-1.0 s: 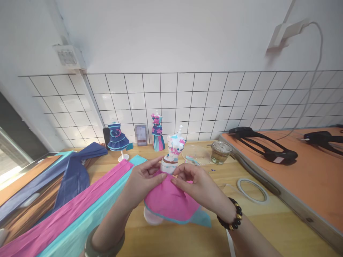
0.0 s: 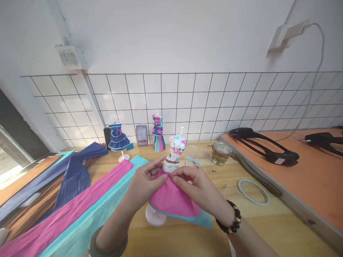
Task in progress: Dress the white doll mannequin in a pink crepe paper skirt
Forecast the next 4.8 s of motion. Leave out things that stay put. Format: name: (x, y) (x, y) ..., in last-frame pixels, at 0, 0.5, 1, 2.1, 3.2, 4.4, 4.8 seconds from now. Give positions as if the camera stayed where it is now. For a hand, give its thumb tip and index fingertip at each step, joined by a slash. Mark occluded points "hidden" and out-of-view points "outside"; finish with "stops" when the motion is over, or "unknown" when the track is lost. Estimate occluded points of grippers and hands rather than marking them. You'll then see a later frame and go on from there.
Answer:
white doll mannequin on a stand: (170, 166) (171, 166) (172, 167) (156, 159) (163, 167) (152, 160) (170, 168)
pink crepe paper skirt with blue trim: (171, 198) (173, 198) (172, 200) (165, 181) (162, 205) (178, 202) (175, 202)
left hand: (170, 174)/(167, 155) (171, 175)/(168, 156) (172, 175)/(168, 159) (156, 163)/(153, 154) (161, 172)/(160, 158) (149, 165)/(148, 155) (168, 170)/(168, 161)
right hand: (174, 177)/(170, 183) (174, 176)/(173, 178) (175, 176)/(175, 179) (159, 204)/(154, 208) (171, 181)/(176, 187) (195, 191)/(188, 184) (172, 178)/(182, 189)

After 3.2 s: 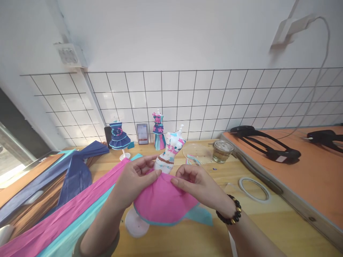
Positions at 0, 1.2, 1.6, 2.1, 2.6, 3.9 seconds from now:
white doll mannequin on a stand: (164, 165) (153, 159) (171, 166) (172, 165) (169, 162) (171, 164)
pink crepe paper skirt with blue trim: (163, 202) (179, 199) (177, 199) (173, 195) (172, 193) (175, 195)
left hand: (162, 170)/(161, 156) (150, 163)/(149, 153) (169, 168)/(169, 159) (172, 172)/(168, 158) (170, 170)/(165, 157) (173, 169)/(166, 158)
right hand: (172, 179)/(177, 184) (196, 188)/(189, 182) (173, 176)/(183, 187) (174, 174)/(185, 184) (176, 177)/(169, 179) (176, 172)/(180, 173)

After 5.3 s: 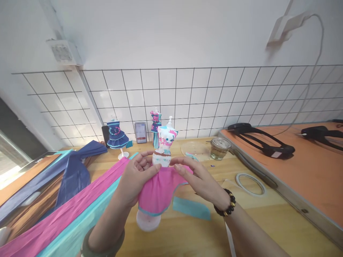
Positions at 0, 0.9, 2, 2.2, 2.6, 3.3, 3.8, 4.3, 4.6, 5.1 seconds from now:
white doll mannequin on a stand: (161, 159) (169, 161) (169, 161) (169, 161) (170, 162) (156, 156) (150, 153) (161, 160) (164, 163) (166, 163)
pink crepe paper skirt with blue trim: (160, 190) (172, 197) (174, 196) (175, 196) (174, 196) (161, 184) (159, 176) (166, 194) (168, 199) (170, 197)
left hand: (162, 163)/(156, 151) (167, 166)/(163, 153) (169, 168)/(163, 152) (170, 170)/(164, 153) (173, 170)/(165, 155) (160, 160)/(158, 154) (153, 158)/(152, 152) (161, 167)/(160, 152) (166, 169)/(162, 151) (169, 171)/(167, 155)
right hand: (176, 167)/(171, 166) (174, 173)/(174, 178) (175, 171)/(174, 173) (175, 171)/(174, 173) (175, 171)/(177, 174) (165, 201)/(163, 172) (158, 200)/(157, 205) (176, 168)/(173, 166) (170, 173)/(173, 179) (172, 172)/(172, 178)

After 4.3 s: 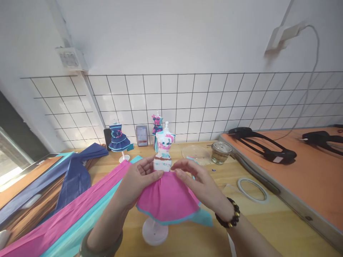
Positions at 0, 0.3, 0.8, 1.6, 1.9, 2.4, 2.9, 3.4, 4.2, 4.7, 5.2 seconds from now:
white doll mannequin on a stand: (162, 164) (166, 167) (167, 166) (166, 167) (167, 168) (167, 169) (162, 168) (159, 167) (133, 151) (115, 147) (126, 151)
pink crepe paper skirt with blue trim: (168, 198) (169, 203) (171, 201) (173, 202) (173, 203) (174, 204) (168, 207) (166, 206) (146, 176) (131, 171) (133, 186)
small light blue paper scrap: (203, 218) (203, 218) (203, 218) (203, 218) (203, 218) (203, 218) (203, 218) (203, 218) (203, 218) (179, 208) (214, 180)
left hand: (163, 170)/(162, 155) (167, 173)/(163, 155) (170, 175)/(169, 159) (170, 176)/(169, 162) (171, 176)/(170, 163) (173, 175)/(170, 163) (167, 176)/(168, 167) (164, 176)/(164, 160) (137, 156)/(137, 151) (121, 153)/(120, 149) (132, 162)/(131, 151)
right hand: (177, 172)/(174, 170) (171, 177)/(175, 183) (174, 176)/(174, 182) (175, 179)/(172, 181) (174, 178)/(175, 180) (174, 179)/(175, 181) (173, 179)/(171, 182) (174, 185)/(178, 187) (180, 181)/(176, 174) (189, 196)/(182, 176) (219, 171)/(218, 167)

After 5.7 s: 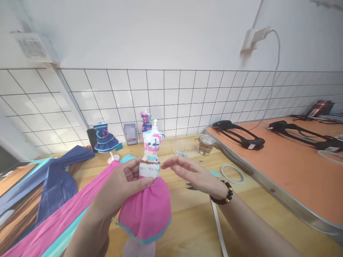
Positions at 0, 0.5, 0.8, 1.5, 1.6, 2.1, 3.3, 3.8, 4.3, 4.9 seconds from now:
white doll mannequin on a stand: (150, 170) (151, 166) (151, 166) (150, 164) (150, 165) (153, 166) (138, 157) (132, 157) (148, 167) (150, 166)
pink crepe paper skirt with blue trim: (147, 211) (154, 203) (157, 200) (156, 198) (157, 199) (160, 200) (141, 181) (136, 180) (151, 202) (153, 199)
left hand: (155, 177)/(155, 162) (157, 174)/(158, 160) (158, 174)/(159, 162) (156, 172)/(156, 157) (156, 173)/(156, 157) (158, 176)/(158, 161) (145, 161)/(143, 156) (140, 160)/(139, 155) (153, 177)/(155, 158) (156, 177)/(157, 158)
right hand: (173, 166)/(165, 165) (158, 178)/(160, 182) (158, 175)/(160, 180) (160, 176)/(156, 182) (160, 177)/(157, 181) (159, 177)/(161, 179) (153, 189)/(145, 189) (145, 205)/(137, 199) (155, 178)/(156, 179) (157, 175)/(159, 177)

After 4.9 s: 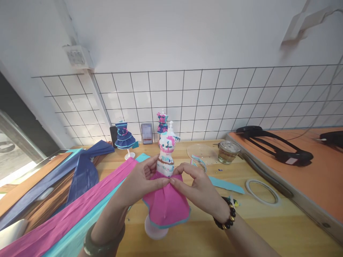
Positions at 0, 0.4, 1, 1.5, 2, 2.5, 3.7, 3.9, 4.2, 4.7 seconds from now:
white doll mannequin on a stand: (165, 168) (164, 166) (165, 168) (165, 169) (165, 167) (157, 157) (162, 168) (162, 169) (164, 173) (165, 173)
pink crepe paper skirt with blue trim: (167, 204) (166, 202) (170, 203) (172, 203) (170, 201) (164, 186) (156, 208) (157, 210) (156, 217) (160, 216)
left hand: (171, 180)/(173, 160) (169, 178)/(171, 159) (170, 181)/(171, 164) (170, 182)/(171, 163) (172, 179)/(172, 164) (162, 162)/(160, 150) (162, 174)/(161, 151) (163, 176)/(162, 156) (163, 181)/(164, 156) (164, 180)/(167, 157)
right hand: (172, 179)/(174, 181) (174, 180)/(173, 184) (173, 180)/(172, 180) (174, 178)/(174, 179) (172, 178)/(172, 179) (170, 190)/(170, 167) (171, 178)/(166, 164) (170, 180)/(165, 169) (169, 187)/(167, 186) (168, 191)/(171, 193)

